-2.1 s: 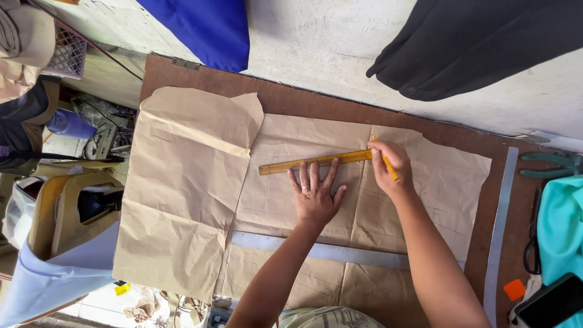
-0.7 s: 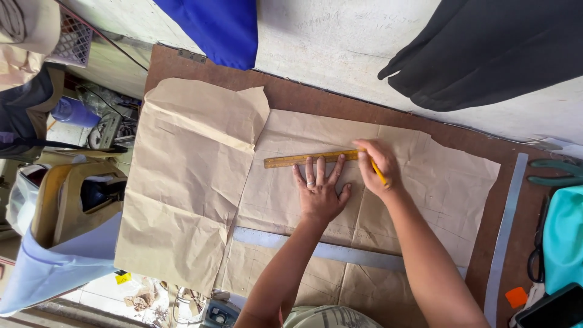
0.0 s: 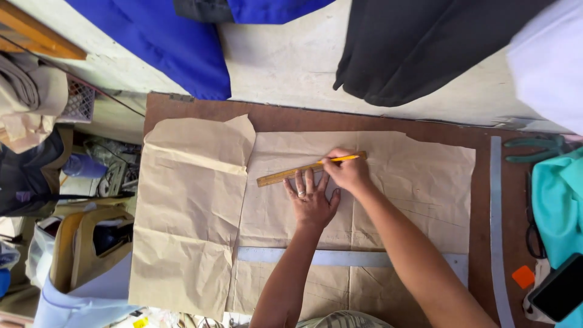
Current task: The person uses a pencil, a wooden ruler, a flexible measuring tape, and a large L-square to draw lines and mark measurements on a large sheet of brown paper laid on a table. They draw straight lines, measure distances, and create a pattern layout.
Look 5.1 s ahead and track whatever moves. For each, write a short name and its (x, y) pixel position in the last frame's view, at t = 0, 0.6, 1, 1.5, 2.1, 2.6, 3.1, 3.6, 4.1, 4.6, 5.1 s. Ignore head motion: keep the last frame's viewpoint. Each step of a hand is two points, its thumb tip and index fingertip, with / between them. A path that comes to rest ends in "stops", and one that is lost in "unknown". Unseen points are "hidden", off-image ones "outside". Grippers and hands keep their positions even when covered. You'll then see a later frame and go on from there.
yellow pencil: (342, 159) (441, 288) (465, 276) (487, 246) (516, 234) (388, 186) stops
wooden ruler: (311, 169) (286, 215) (246, 202) (242, 199) stops
metal L-square: (352, 259) (356, 258) (372, 247) (378, 203) (411, 162) (421, 167) stops
large brown paper sheet: (296, 217) (296, 217) (296, 217) (301, 222) (289, 234) (299, 234) (306, 215) stops
left hand: (339, 195)/(327, 172) (312, 228)/(303, 209) (270, 213)/(262, 198) (336, 265)/(314, 237) (322, 267)/(304, 237) (368, 232)/(340, 205) (361, 230)/(335, 203) stops
right hand: (324, 161)/(326, 159) (420, 292)/(432, 268) (454, 271)/(459, 258) (472, 244)/(480, 229) (505, 228)/(504, 209) (374, 186)/(372, 183) (376, 182)/(373, 182) (376, 182)/(373, 183) (375, 185)/(372, 185) (375, 187)/(375, 187) (376, 190)/(376, 191)

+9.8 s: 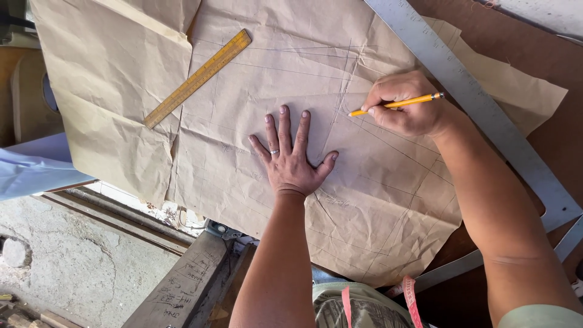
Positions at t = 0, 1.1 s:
yellow pencil: (396, 104) (427, 154)
right hand: (371, 108)/(372, 116) (412, 147)/(402, 132)

